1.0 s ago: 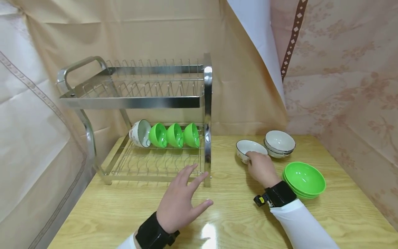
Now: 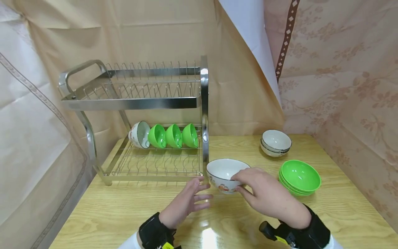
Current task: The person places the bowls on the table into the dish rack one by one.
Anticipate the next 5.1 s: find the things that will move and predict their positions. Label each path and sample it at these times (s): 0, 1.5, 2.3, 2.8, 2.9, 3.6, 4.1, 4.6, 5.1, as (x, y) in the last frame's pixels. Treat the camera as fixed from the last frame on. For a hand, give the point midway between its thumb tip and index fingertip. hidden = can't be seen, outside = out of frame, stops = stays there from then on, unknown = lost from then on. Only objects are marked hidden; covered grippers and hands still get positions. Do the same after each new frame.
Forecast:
white ceramic bowl with dark rim: (226, 175) (175, 177) (124, 148) (119, 137) (120, 136) (124, 134) (129, 130) stops
left hand: (203, 178) (162, 174) (119, 144) (117, 135) (119, 134) (123, 131) (129, 127) stops
right hand: (234, 186) (203, 197) (176, 196) stops

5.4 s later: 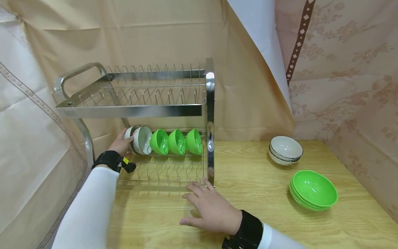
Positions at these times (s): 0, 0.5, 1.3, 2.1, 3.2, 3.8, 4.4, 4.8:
green plastic bowl: (314, 188) (314, 188) (314, 188) (314, 188) (309, 183) (301, 173) (233, 206) (224, 210)
left hand: (130, 132) (126, 134) (210, 201) (215, 201) (213, 197) (208, 189) (212, 191) (211, 197)
right hand: (182, 209) (184, 209) (239, 209) (278, 183) (302, 193) (293, 184) (236, 232) (229, 239)

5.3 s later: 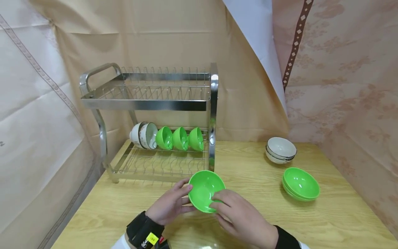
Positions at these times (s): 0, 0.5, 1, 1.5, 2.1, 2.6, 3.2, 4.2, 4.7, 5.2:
green plastic bowl: (206, 191) (179, 167) (186, 159) (192, 158) stops
green plastic bowl: (301, 183) (301, 183) (301, 183) (301, 183) (301, 183) (301, 183) (301, 183) (303, 177) (299, 175) (300, 173)
left hand: (194, 182) (173, 164) (186, 156) (192, 156) (192, 157) (190, 155) (218, 189) (220, 194) (220, 191) (217, 186)
right hand: (212, 211) (190, 215) (188, 218) (188, 220) (189, 218) (191, 215) (234, 197) (279, 175) (285, 185) (287, 182)

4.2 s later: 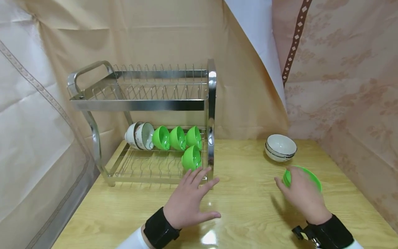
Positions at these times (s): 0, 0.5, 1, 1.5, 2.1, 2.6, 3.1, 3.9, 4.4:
green plastic bowl: (306, 177) (302, 174) (303, 172) (284, 168) (225, 199) (221, 197) (186, 169) (163, 157) (170, 160)
left hand: (220, 196) (220, 194) (217, 188) (207, 172) (217, 185) (211, 182) (177, 160) (168, 152) (174, 155)
right hand: (281, 174) (287, 184) (289, 181) (273, 184) (225, 225) (222, 225) (204, 214) (180, 218) (180, 218)

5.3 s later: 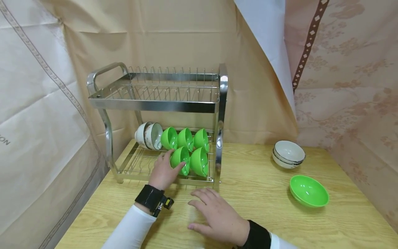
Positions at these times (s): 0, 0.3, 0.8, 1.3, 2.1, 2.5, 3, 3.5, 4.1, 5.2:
green plastic bowl: (309, 191) (309, 191) (309, 191) (309, 191) (312, 184) (311, 183) (282, 174) (241, 197) (237, 195) (153, 150)
left hand: (180, 155) (190, 157) (223, 191) (226, 194) (226, 193) (225, 191) (221, 178) (226, 184) (221, 182) (151, 146)
right hand: (190, 214) (200, 209) (243, 198) (259, 187) (294, 192) (293, 192) (272, 191) (241, 222) (237, 219) (188, 206)

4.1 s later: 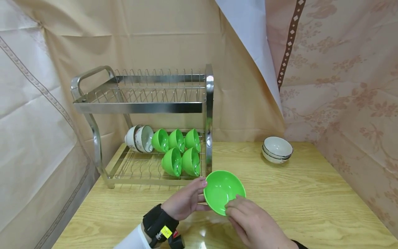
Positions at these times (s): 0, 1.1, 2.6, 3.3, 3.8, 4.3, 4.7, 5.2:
green plastic bowl: (225, 192) (143, 153) (153, 161) stops
left hand: (211, 181) (140, 149) (148, 157) (177, 160) (218, 192) (219, 194) (218, 193) (217, 191)
right hand: (227, 217) (179, 207) (180, 203) (203, 198) (232, 191) (244, 175) (267, 153) (271, 155)

